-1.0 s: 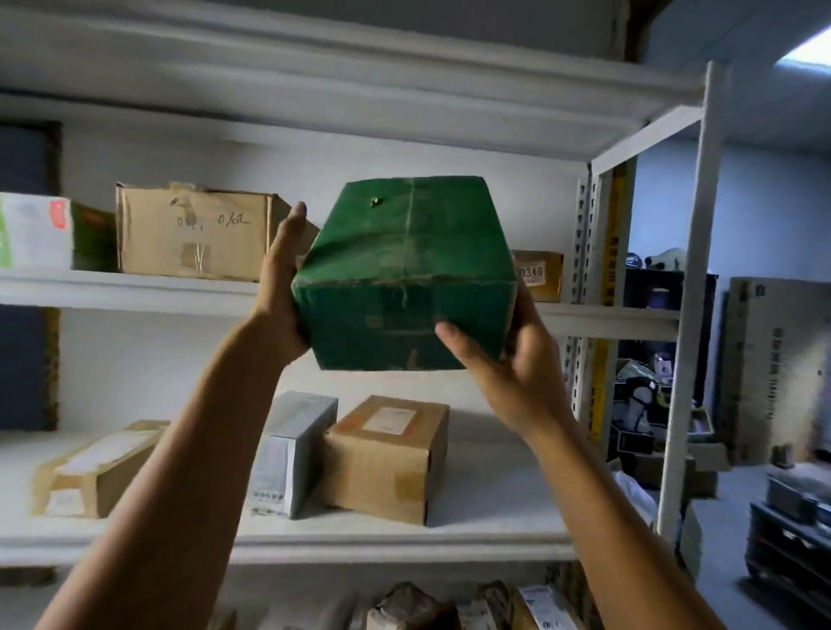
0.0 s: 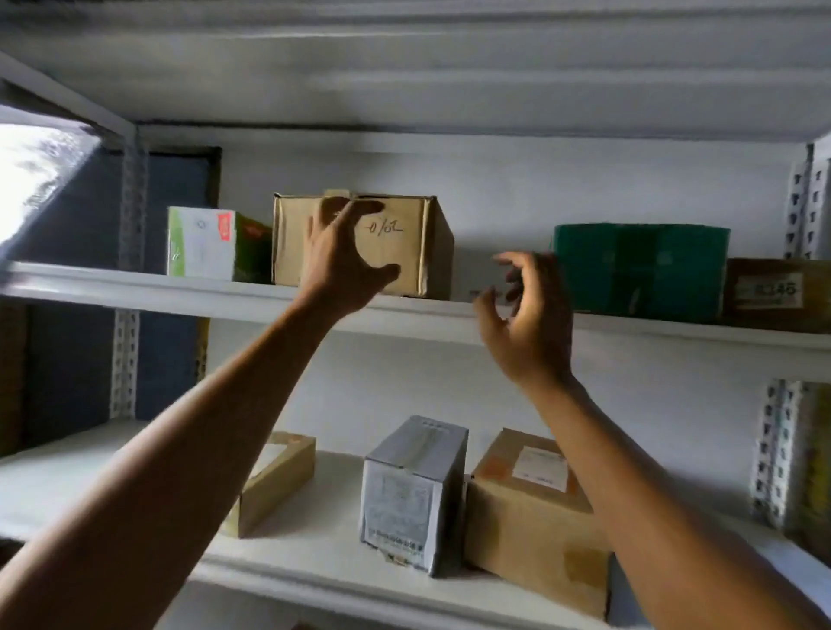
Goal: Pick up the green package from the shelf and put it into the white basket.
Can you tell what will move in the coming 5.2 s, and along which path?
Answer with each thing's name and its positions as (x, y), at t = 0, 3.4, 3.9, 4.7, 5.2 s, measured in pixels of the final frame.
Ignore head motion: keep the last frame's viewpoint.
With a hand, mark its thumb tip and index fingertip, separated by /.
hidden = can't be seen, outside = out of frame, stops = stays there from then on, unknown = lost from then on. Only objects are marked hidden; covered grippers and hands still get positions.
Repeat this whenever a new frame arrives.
brown cardboard box with handwriting: (364, 246) (372, 291) (390, 229) (400, 243) (400, 243)
green and white biscuit box: (218, 244) (218, 244) (218, 244) (221, 244) (166, 250)
left hand: (399, 271)/(376, 214) (191, 260)/(296, 235) (298, 178)/(306, 215) (255, 257)/(214, 207) (219, 307)/(139, 251)
right hand: (484, 286)/(500, 257) (536, 215)/(486, 242) (460, 254)/(474, 225) (313, 283)/(347, 242) (238, 276)/(248, 282)

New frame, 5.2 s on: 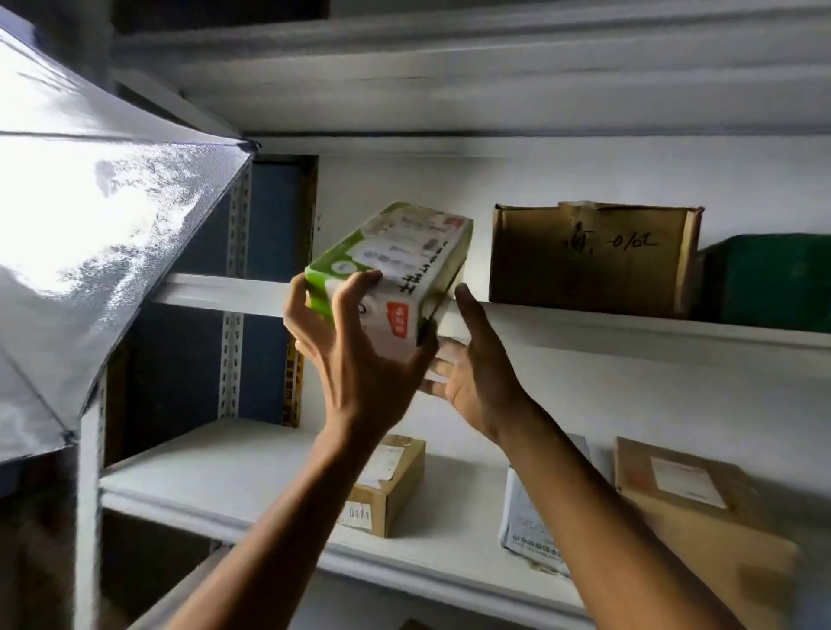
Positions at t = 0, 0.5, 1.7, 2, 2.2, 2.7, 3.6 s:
green and white biscuit box: (392, 270) (449, 427) hidden hidden hidden hidden hidden
left hand: (434, 325)/(373, 272) (429, 479)/(396, 381) unknown
right hand: (450, 294)/(428, 296) (481, 424)/(497, 375) unknown

